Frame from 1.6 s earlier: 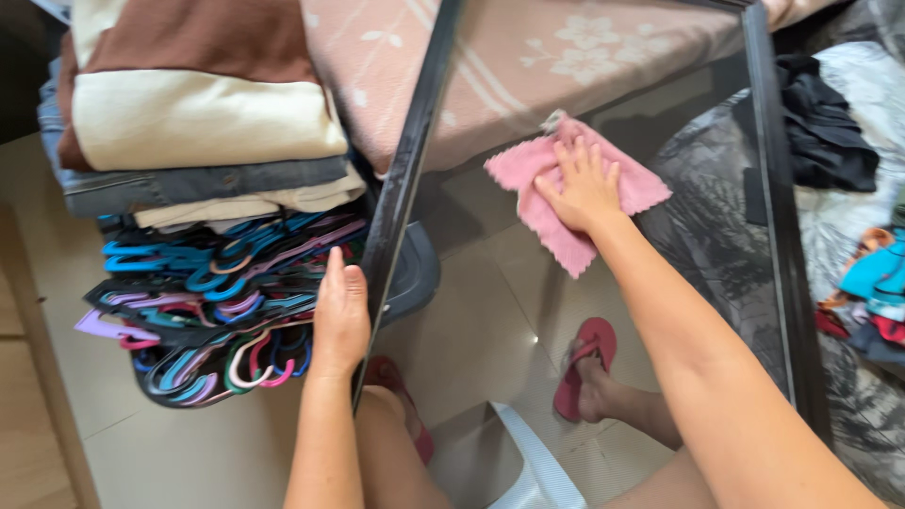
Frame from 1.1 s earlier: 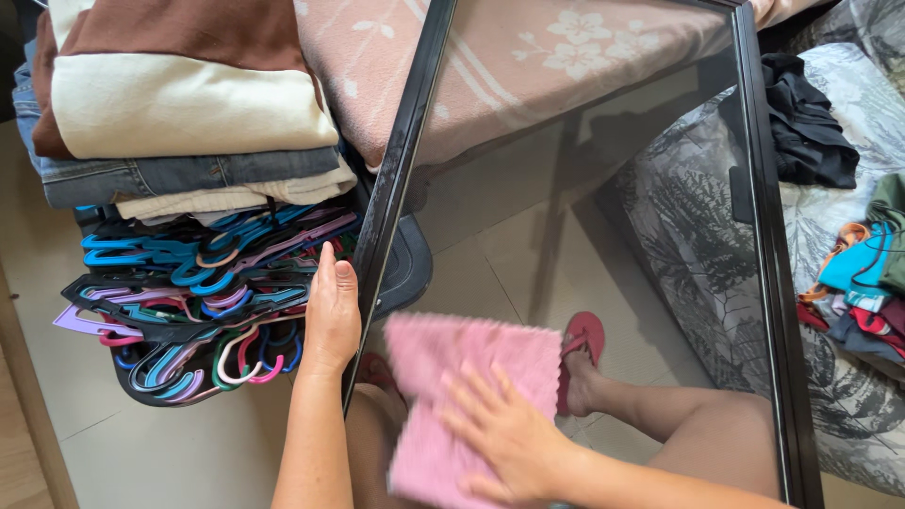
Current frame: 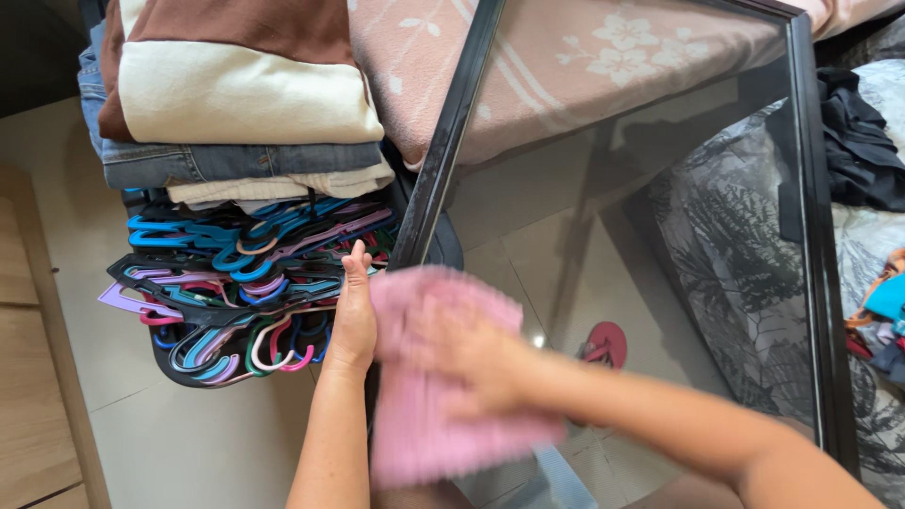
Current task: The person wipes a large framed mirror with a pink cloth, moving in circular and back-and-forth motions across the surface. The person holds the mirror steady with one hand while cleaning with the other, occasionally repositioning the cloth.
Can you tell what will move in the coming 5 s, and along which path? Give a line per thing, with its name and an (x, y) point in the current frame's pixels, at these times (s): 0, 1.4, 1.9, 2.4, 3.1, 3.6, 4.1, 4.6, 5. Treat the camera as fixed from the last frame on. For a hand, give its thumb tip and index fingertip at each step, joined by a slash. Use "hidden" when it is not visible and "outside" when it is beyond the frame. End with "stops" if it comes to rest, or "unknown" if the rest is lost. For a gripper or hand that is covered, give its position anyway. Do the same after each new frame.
pink cleaning cloth: (452, 375) (524, 251) (565, 265) (604, 354) (639, 231) (705, 362) (688, 299) (687, 305) (702, 351)
black-framed glass panel (mirror): (615, 254) (604, 265) (607, 228) (601, 220) (606, 214) (591, 210) (580, 202) stops
left hand: (346, 259)/(359, 242) (340, 327)/(330, 291) (327, 315)/(326, 286) (320, 317)/(318, 287) (318, 311)/(313, 286) (303, 309)/(300, 285) (290, 304)/(286, 283) (294, 297)/(292, 279) (303, 298)/(293, 279)
right hand: (449, 409)/(409, 350) (497, 265)/(526, 214) (551, 278)/(556, 229) (584, 382)/(599, 319) (598, 238)/(636, 198) (670, 363)/(695, 307) (659, 315)/(686, 266) (653, 305)/(680, 252) (660, 361)/(691, 312)

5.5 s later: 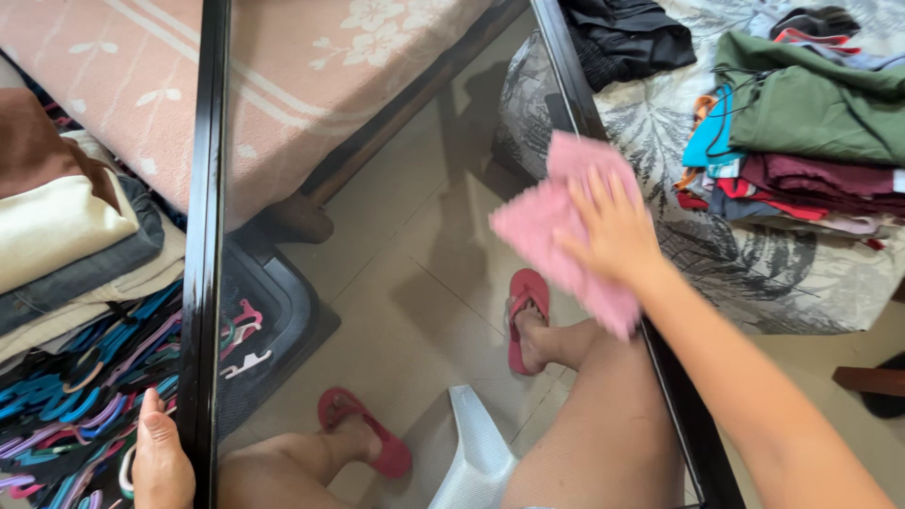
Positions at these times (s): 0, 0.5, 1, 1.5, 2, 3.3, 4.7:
pink cleaning cloth: (580, 229) (595, 276) (504, 243) (495, 315) (458, 204) (349, 302) (246, 330)
black-framed glass panel (mirror): (403, 184) (412, 193) (404, 198) (398, 201) (404, 211) (391, 224) (378, 244)
left hand: (149, 412)/(150, 392) (151, 411)/(149, 390) (156, 414)/(156, 390) (162, 413)/(158, 389) (169, 413)/(167, 385) (193, 409)/(177, 382) (128, 440)/(169, 387)
right hand: (560, 239)/(577, 182) (572, 284)/(591, 231) (477, 257)/(479, 208) (473, 329)/(467, 281) (429, 215)/(436, 169) (343, 336)/(331, 276) (243, 353)/(196, 318)

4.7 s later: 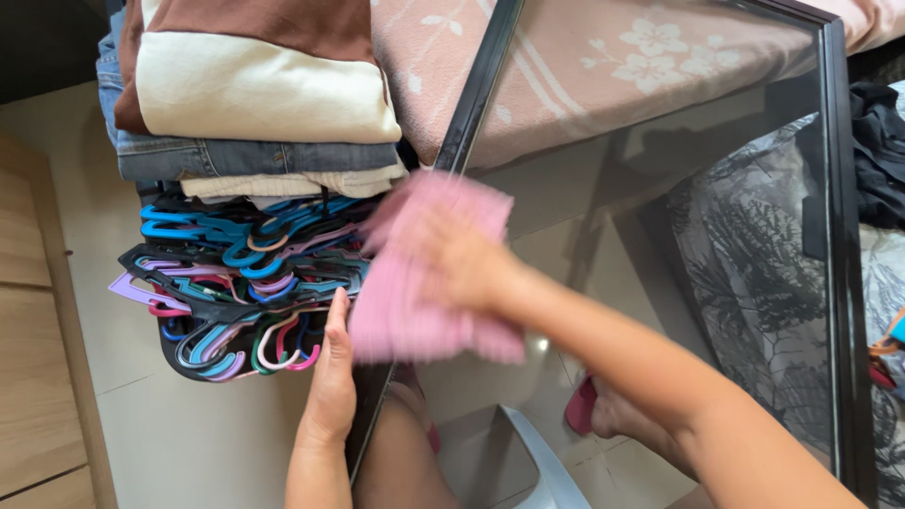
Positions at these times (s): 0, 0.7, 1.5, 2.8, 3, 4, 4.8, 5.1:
pink cleaning cloth: (436, 271) (428, 397) (483, 448) (655, 476) (657, 427) (759, 325) (478, 317) (386, 267)
black-framed glass panel (mirror): (622, 254) (635, 252) (629, 239) (655, 222) (662, 221) (653, 256) (605, 250) (622, 263)
left hand: (326, 328)/(341, 289) (322, 326)/(339, 292) (328, 318)/(329, 281) outside/(698, 484) (650, 457)/(691, 435) (763, 341)/(791, 302) (481, 336)/(494, 289) (376, 265)/(345, 223)
right hand: (421, 291)/(400, 239) (424, 435)/(407, 361) (471, 496)/(464, 414) (847, 418)/(842, 397) (844, 418)/(841, 397) (855, 427)/(824, 397) (851, 423)/(783, 409) (847, 426)/(781, 415)

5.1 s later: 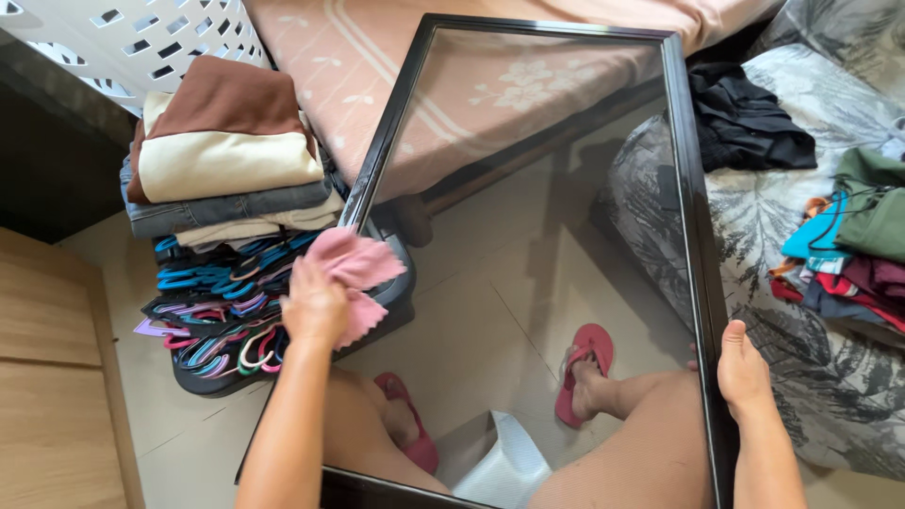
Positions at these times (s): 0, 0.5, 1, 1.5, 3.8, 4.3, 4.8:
pink cleaning cloth: (346, 279) (321, 286) (345, 243) (282, 286) hidden outside (329, 182)
black-framed glass panel (mirror): (520, 233) (536, 203) outside outside outside outside (542, 194)
left hand: (337, 277)/(310, 252) (300, 275)/(294, 290) (327, 239)/(333, 238) (257, 237)/(270, 222) unknown
right hand: (741, 322)/(705, 333) (792, 302)/(779, 302) outside outside (635, 139)/(605, 134) outside (830, 256)/(797, 263)

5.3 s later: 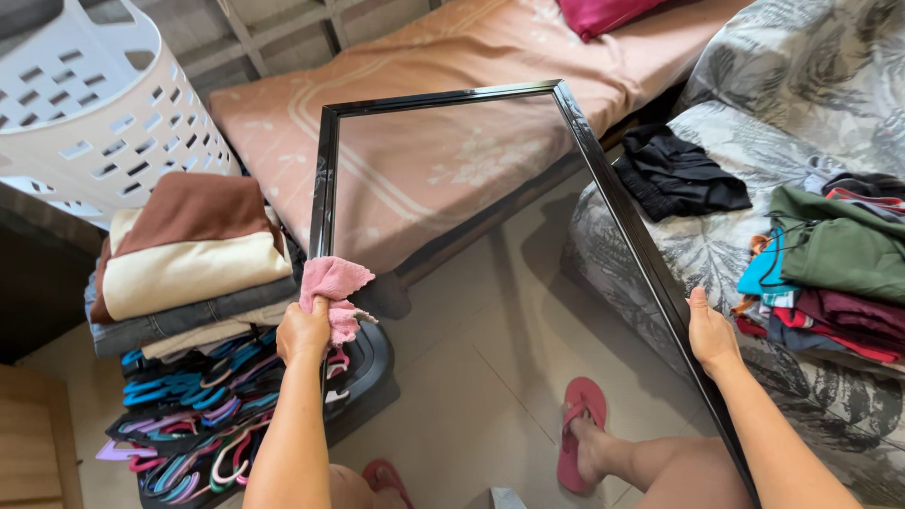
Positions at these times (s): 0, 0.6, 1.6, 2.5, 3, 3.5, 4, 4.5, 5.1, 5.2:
pink cleaning cloth: (334, 294) (330, 297) (676, 461) (632, 315) (683, 469) (626, 371) (663, 471) (523, 402) (547, 493) (548, 471)
black-framed glass panel (mirror): (488, 290) (489, 279) (485, 255) (497, 245) (475, 250) (476, 263) (469, 268) (455, 277) (463, 283) (460, 283)
left hand: (325, 292)/(307, 313) (306, 298)/(310, 288) outside/(738, 472) (677, 350)/(672, 309) outside/(715, 475) (650, 418)/(666, 388) outside/(703, 491) (537, 436)/(556, 401) outside/(581, 496) (558, 506)/(580, 458)
right hand: (700, 290)/(690, 302) (694, 285)/(687, 294) (833, 472)/(728, 461) (822, 452)/(715, 443) (808, 434)/(721, 432) (801, 435)/(732, 420) (802, 434)/(733, 419) (707, 421)/(716, 398) stops

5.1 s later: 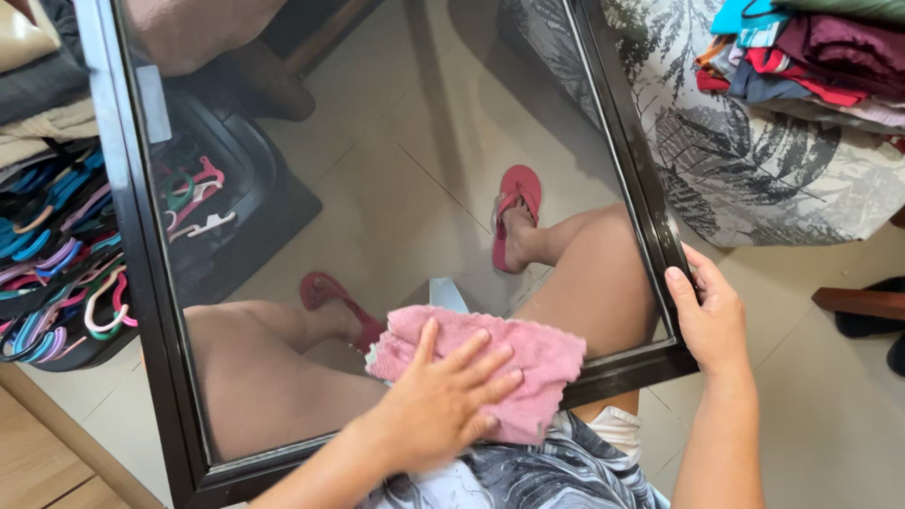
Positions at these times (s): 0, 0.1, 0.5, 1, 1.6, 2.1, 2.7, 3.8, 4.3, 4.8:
pink cleaning cloth: (478, 368) (480, 344) (446, 155) (467, 229) (408, 401) (490, 381) (332, 224) (326, 221) (328, 274) (278, 413)
black-framed glass panel (mirror): (361, 120) (356, 120) (360, 117) (357, 127) (386, 123) (393, 118) (379, 121) (380, 113) (388, 115) (403, 110)
left hand: (491, 414)/(516, 366) (491, 378)/(516, 326) (487, 196)/(490, 153) (491, 259)/(501, 214) (424, 450)/(453, 414) (511, 432)/(539, 390) (367, 251)/(370, 205) (377, 255)/(377, 210) (369, 293)/(368, 244) (308, 443)/(309, 393)
right hand: (670, 269)/(675, 243) (669, 268)/(676, 241) (673, 268)/(678, 243) (667, 266)/(671, 240) (629, 190)/(661, 157) (617, 165)/(647, 129) (612, 167)/(640, 133) (614, 176)/(644, 139) (614, 178)/(644, 142) (623, 172)/(654, 133)

